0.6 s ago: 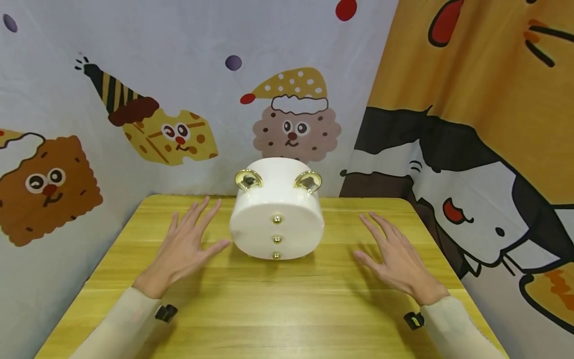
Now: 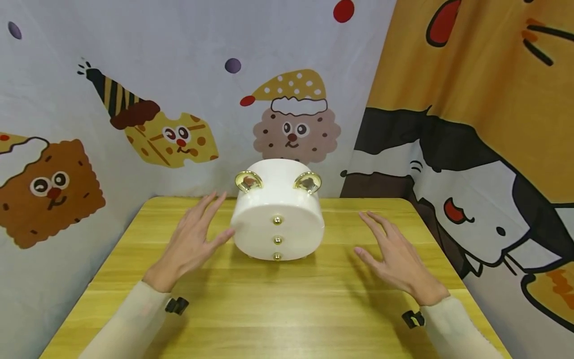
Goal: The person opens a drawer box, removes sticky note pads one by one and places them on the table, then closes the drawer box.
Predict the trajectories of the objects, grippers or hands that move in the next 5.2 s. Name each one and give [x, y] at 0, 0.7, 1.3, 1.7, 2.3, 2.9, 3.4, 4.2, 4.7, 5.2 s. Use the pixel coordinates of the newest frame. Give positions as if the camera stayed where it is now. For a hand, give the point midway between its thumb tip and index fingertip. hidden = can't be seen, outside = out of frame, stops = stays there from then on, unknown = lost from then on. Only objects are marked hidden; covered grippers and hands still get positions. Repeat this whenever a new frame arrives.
right hand: [360, 233] [354, 228] [349, 226] [347, 226] [339, 226] [330, 226] [314, 228] [292, 227] [286, 227] [280, 227]

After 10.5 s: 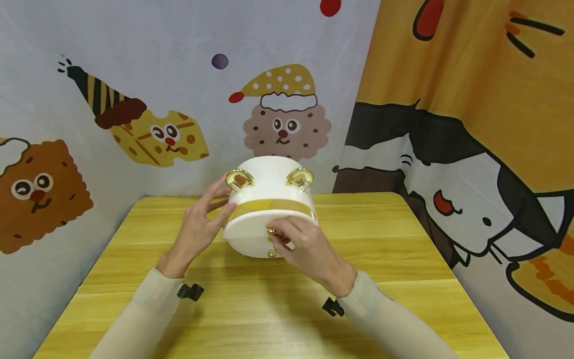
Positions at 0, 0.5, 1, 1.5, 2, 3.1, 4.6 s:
white drawer with gold knob: [271, 225] [271, 227] [270, 230] [270, 231] [271, 232] [270, 238] [270, 245]
right hand: [271, 235] [271, 238] [271, 240] [271, 242] [271, 244] [272, 249] [271, 256]

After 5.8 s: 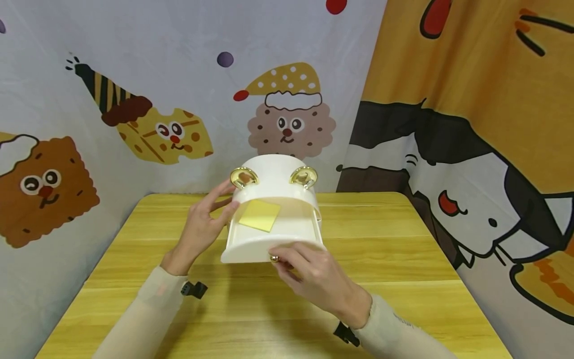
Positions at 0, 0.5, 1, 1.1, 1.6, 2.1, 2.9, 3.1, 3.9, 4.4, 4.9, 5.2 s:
white drawer with gold knob: [274, 251] [274, 254] [273, 258] [273, 258] [273, 261] stops
right hand: [274, 262] [274, 264] [273, 268] [273, 268] [272, 271] [272, 274] [272, 278] [273, 278] [273, 278] [273, 279] [278, 275] [280, 265]

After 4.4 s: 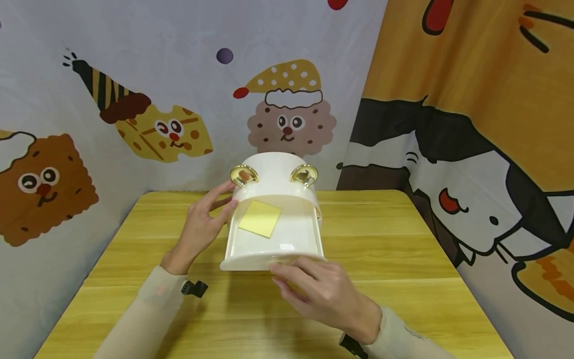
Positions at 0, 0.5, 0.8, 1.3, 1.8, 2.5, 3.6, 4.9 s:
right hand: [274, 278] [279, 274] [281, 263] [287, 239] [289, 225] [279, 224] [268, 230] [263, 235]

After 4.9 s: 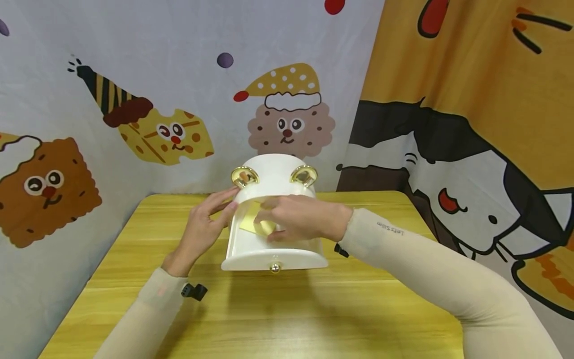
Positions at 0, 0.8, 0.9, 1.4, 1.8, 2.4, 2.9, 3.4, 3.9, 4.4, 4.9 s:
yellow sticky note pad: [260, 220] [263, 222] [264, 223] [266, 228] [265, 229] [265, 225] [264, 220] [268, 217] [275, 214] [279, 214] [286, 211]
right hand: [264, 235] [265, 234] [266, 235] [268, 239] [269, 242] [270, 237] [271, 233] [276, 230] [283, 227] [288, 227] [296, 225]

